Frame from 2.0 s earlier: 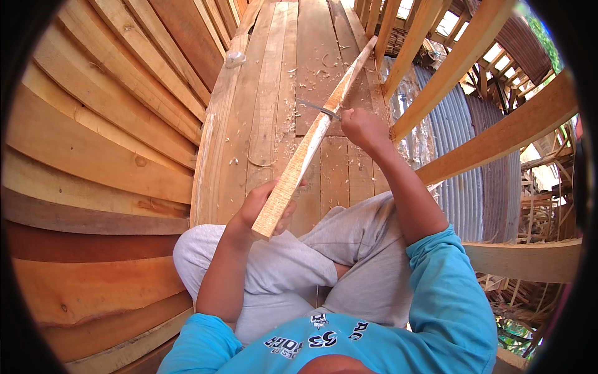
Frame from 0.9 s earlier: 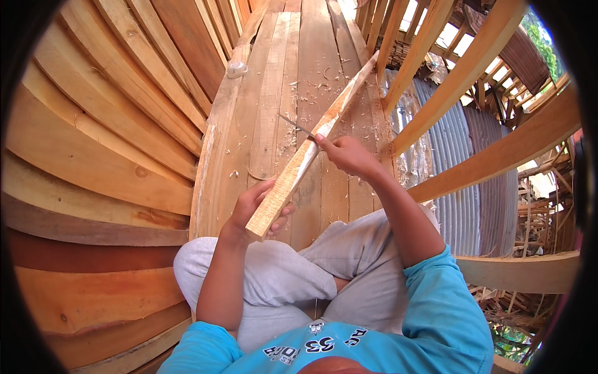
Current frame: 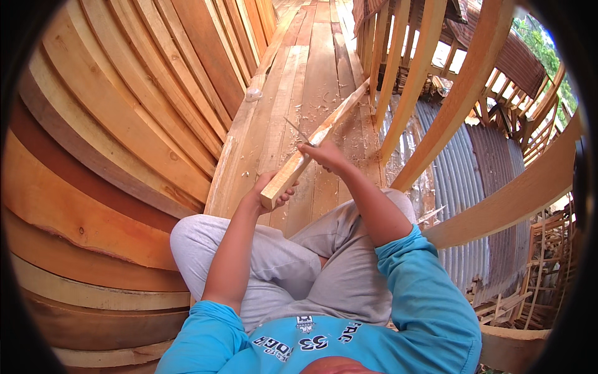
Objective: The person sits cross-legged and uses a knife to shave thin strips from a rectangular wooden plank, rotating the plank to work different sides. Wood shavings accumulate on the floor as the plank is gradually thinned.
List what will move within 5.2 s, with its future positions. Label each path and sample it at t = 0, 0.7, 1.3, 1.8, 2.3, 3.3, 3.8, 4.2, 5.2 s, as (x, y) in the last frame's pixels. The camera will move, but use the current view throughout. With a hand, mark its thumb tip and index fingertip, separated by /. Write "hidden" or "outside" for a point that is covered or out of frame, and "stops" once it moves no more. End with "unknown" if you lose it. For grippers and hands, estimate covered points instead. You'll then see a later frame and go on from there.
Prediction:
long pale wooden plank: (318, 137) (304, 139) (296, 137) (306, 134) (299, 132) (300, 137) (303, 136) stops
knife with dark handle: (305, 138) (300, 137) (301, 131) (306, 132) (282, 161) (291, 155) (297, 147) (290, 153) (322, 130)
left hand: (281, 169)/(295, 184) (268, 160)/(292, 175) (268, 189)/(283, 184) (274, 175)/(294, 181) (268, 165)/(289, 173) (272, 174)/(288, 181) (279, 172)/(294, 179) (276, 172)/(291, 180) (275, 177)/(290, 183)
right hand: (298, 145)/(310, 157) (304, 139)/(313, 155) (292, 141)/(303, 160) (303, 142)/(312, 157) (297, 154)/(308, 169) (311, 143)/(320, 159) (312, 137)/(322, 150) (306, 141)/(316, 153) (327, 133)/(334, 145)

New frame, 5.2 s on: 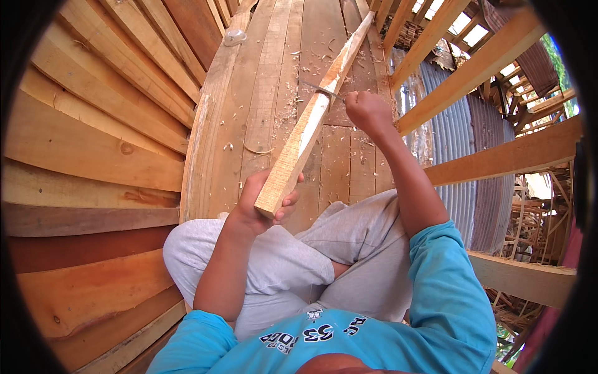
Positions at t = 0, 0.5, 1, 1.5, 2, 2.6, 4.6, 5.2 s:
long pale wooden plank: (318, 108) (305, 107) (308, 107) (309, 106) (303, 106) (310, 104) stops
knife with dark handle: (333, 94) (297, 120) (296, 116) (323, 91) (316, 96) (293, 131) (287, 127) (297, 124)
left hand: (274, 168)/(297, 179) (266, 167)/(291, 178) (269, 165)/(292, 177) (271, 161)/(294, 177) (265, 156)/(293, 169) (274, 150)/(296, 166) (277, 156)/(293, 170) (280, 158)/(296, 173)
right hand: (342, 100)/(347, 116) (327, 107)/(333, 124) (324, 106)/(330, 125) (337, 93)/(341, 115) (315, 97)/(328, 114) (310, 131)/(321, 137) (312, 119)/(323, 138) (315, 115)/(327, 135)

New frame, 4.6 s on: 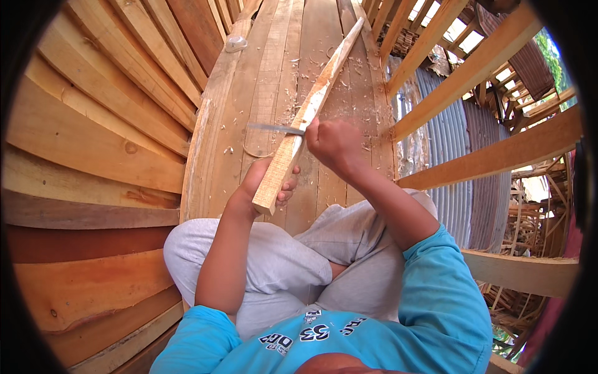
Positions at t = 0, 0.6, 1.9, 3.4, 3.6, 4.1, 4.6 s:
long pale wooden plank: (309, 110) (313, 112) (308, 110) (318, 112) (323, 112) (319, 112) (317, 110)
knife with dark handle: (291, 130) (300, 127) (293, 128) (322, 100) (331, 102) (326, 103) (334, 80)
right hand: (315, 123)/(326, 141) (318, 119)/(329, 139) (324, 112)/(330, 131) (335, 104)/(338, 123) (340, 102)/(342, 122) (338, 102)/(339, 121) (353, 80)/(359, 97)

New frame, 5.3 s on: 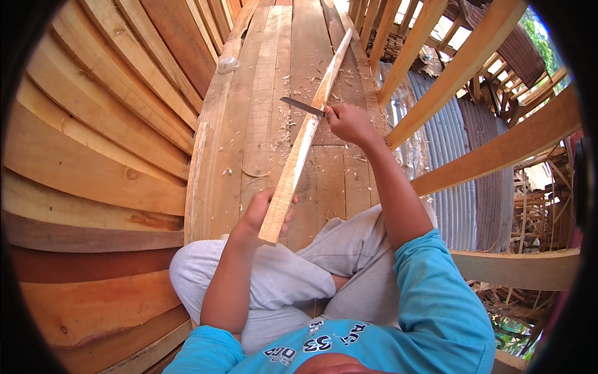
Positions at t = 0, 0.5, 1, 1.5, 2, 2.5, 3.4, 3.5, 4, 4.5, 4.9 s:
knife with dark handle: (314, 110) (317, 111) (328, 112) (308, 113) (305, 113) (310, 106) (321, 97) (328, 100) (293, 119) (316, 128) (297, 121)
left hand: (280, 186)/(295, 200) (279, 185)/(294, 200) (278, 184)/(293, 199) (275, 183)/(291, 195) (276, 183)/(290, 195) (274, 181)/(290, 194) (273, 183)/(289, 196) (272, 183)/(288, 195) (267, 178)/(284, 190) (263, 172)/(282, 191) (260, 165)/(285, 189)
right hand: (329, 110)/(332, 119) (313, 116)/(333, 127) (323, 101)/(343, 122) (320, 115)/(327, 124) (310, 119)/(326, 137) (316, 112)/(331, 132) (324, 104)/(343, 124) (328, 108)/(344, 120) (300, 125)/(314, 140) (306, 110)/(321, 132) (299, 128)/(312, 142)

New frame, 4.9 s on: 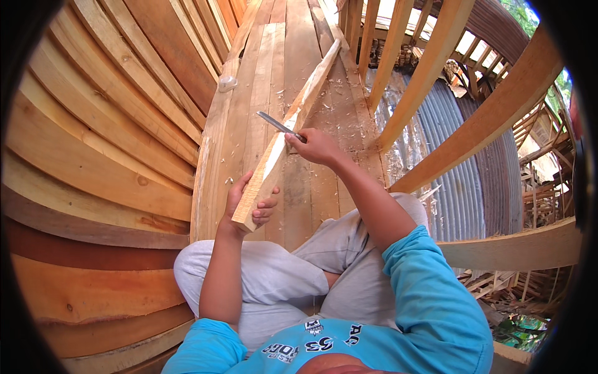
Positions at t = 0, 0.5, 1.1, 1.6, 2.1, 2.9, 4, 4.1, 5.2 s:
long pale wooden plank: (289, 128) (292, 130) (302, 129) (307, 132) (298, 128) (291, 119) (305, 119) (301, 119) (307, 124)
knife with dark handle: (286, 130) (290, 137) (314, 124) (304, 135) (340, 122) (300, 143) (304, 133) (301, 133) (320, 132)
left hand: (252, 170)/(275, 190) (263, 179)/(279, 193) (283, 198)/(280, 193) (275, 191)/(282, 188) (261, 183)/(283, 188) (250, 164)/(280, 174) (281, 204)/(275, 184) (276, 203)/(272, 184) (220, 185)/(216, 159)
right hand: (288, 136)/(302, 149) (293, 133)/(302, 152) (315, 129)/(322, 147) (309, 142)/(314, 151) (347, 132)/(355, 135) (312, 154)/(311, 144) (311, 146)/(318, 149) (309, 147)/(316, 148) (318, 148)/(328, 144)

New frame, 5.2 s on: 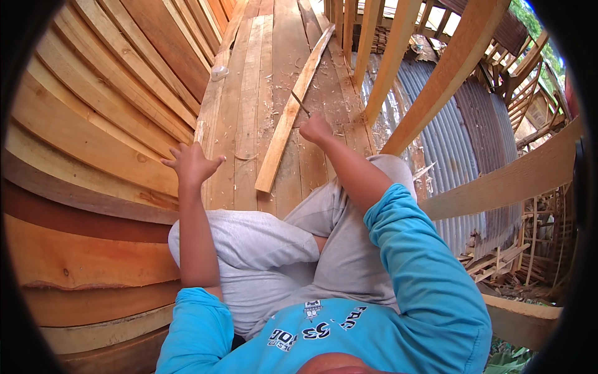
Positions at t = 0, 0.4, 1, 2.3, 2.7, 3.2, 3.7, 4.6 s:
knife with dark handle: (305, 108) hidden hidden hidden hidden (343, 71) (321, 67) (331, 128)
left hand: (210, 156)/(207, 134) (333, 213)/(360, 175) (377, 240)/(399, 219) (358, 243)/(354, 221) (366, 253)/(364, 223) (373, 279)/(388, 234) (342, 254)/(352, 243) (274, 191)/(259, 172)
right hand: (303, 123)/(314, 120) (315, 130)/(318, 121) (291, 112)/(291, 104) (315, 84)/(316, 89) (323, 79)/(322, 88) (330, 77)/(327, 84) (326, 76)/(330, 83) (343, 129)/(347, 138)

